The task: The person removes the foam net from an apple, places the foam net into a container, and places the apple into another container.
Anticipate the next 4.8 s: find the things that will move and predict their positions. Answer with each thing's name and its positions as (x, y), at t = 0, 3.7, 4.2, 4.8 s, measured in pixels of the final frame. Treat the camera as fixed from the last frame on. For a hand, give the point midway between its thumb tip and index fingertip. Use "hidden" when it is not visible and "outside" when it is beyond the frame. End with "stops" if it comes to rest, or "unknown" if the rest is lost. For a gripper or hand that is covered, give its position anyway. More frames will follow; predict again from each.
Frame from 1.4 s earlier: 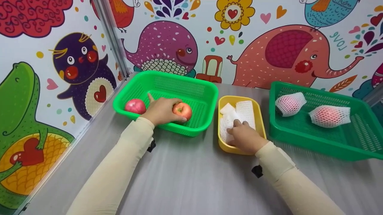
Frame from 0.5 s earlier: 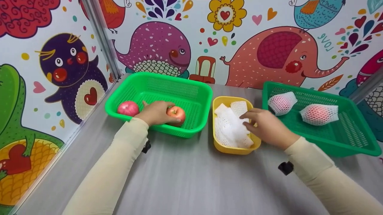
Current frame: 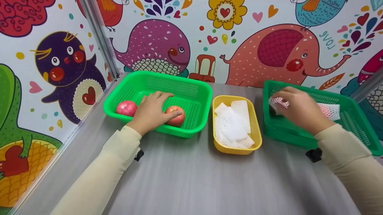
red-yellow apple: (324, 112) hidden hidden (314, 105)
white foam net: (329, 112) hidden hidden (315, 105)
left hand: (177, 106) (157, 159) (155, 159) (149, 158)

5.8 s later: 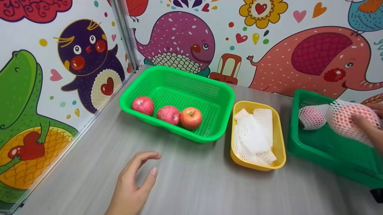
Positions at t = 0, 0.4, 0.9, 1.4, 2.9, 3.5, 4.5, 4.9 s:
red-yellow apple: (353, 121) (351, 124) (344, 129) (332, 138) (296, 188) (266, 197) (255, 194) (257, 194)
white foam net: (354, 122) (352, 125) (345, 131) (334, 140) (298, 189) (269, 199) (257, 195) (257, 194)
left hand: (158, 163) (160, 164) (160, 164) (164, 166) (176, 173) (183, 175) (236, 191) (239, 184)
right hand: (361, 113) (356, 114) (348, 121) (335, 127) (292, 176) (265, 186) (256, 180) (255, 192)

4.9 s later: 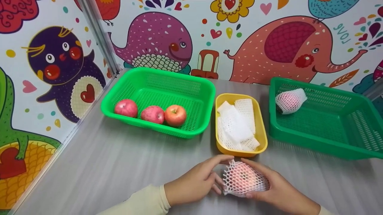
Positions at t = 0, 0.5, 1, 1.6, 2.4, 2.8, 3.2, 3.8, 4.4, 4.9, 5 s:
red-yellow apple: (244, 179) (244, 177) (239, 181) (234, 180) (232, 184) (235, 186) (234, 186) (234, 185) (219, 126) (166, 76) (157, 69)
white foam net: (244, 179) (244, 178) (243, 182) (248, 183) (272, 136) (241, 133) (240, 128) (235, 126) stops
left hand: (226, 171) (234, 176) (241, 180) (242, 182) (239, 181) (241, 189) (240, 190) (240, 188) (226, 128) (171, 77) (163, 73)
right hand: (242, 178) (243, 178) (245, 180) (253, 184) (278, 142) (252, 144) (248, 135) (237, 151) (233, 149) stops

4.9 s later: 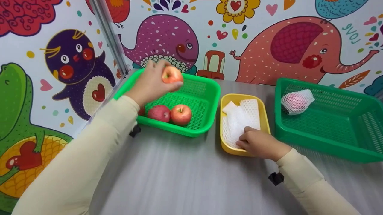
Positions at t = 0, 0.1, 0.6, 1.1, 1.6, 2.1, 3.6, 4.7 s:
red-yellow apple: (172, 76) (163, 70) (153, 93) stops
deep red apple: (296, 103) (296, 103) (296, 103) (296, 103) (296, 103) (296, 103) (294, 102) (300, 110)
white foam net: (297, 102) (297, 102) (297, 102) (297, 102) (297, 102) (297, 102) (294, 102) (301, 112)
left hand: (177, 77) (169, 73) (155, 91) (157, 94) (156, 90) (151, 106) (133, 184) (132, 183)
right hand: (236, 149) (236, 149) (236, 149) (236, 147) (236, 147) (240, 150) (293, 107) (303, 112)

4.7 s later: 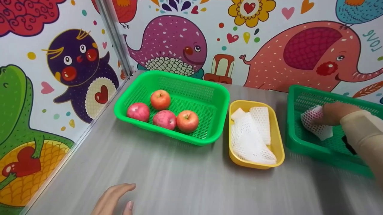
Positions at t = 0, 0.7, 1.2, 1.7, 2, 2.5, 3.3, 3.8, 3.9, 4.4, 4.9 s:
deep red apple: (315, 120) (314, 119) (309, 118) (313, 114) (329, 108) (334, 114) (299, 162) (257, 211) (254, 211) (253, 199) (251, 196)
white foam net: (316, 122) (316, 121) (310, 119) (313, 116) (330, 109) (337, 114) (302, 163) (260, 212) (258, 213) (255, 201) (251, 196)
left hand: (136, 197) (137, 197) (138, 199) (138, 197) (140, 198) (153, 197) (201, 188) (232, 212) (236, 213) (238, 198) (243, 196)
right hand: (317, 123) (315, 122) (306, 119) (312, 116) (325, 107) (333, 108) (296, 162) (254, 206) (249, 205) (248, 191) (251, 200)

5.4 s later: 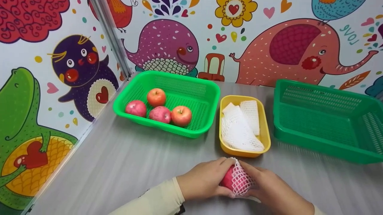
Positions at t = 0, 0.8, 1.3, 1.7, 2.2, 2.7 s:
deep red apple: (235, 179) (229, 180) (233, 181) (234, 181) (222, 127) hidden
white foam net: (241, 179) (259, 154) (252, 121) (242, 127) (240, 125) hidden
left hand: (236, 182) (232, 182) (235, 185) (237, 185) (227, 129) unknown
right hand: (238, 181) (266, 156) (257, 128) (247, 132) (243, 136) unknown

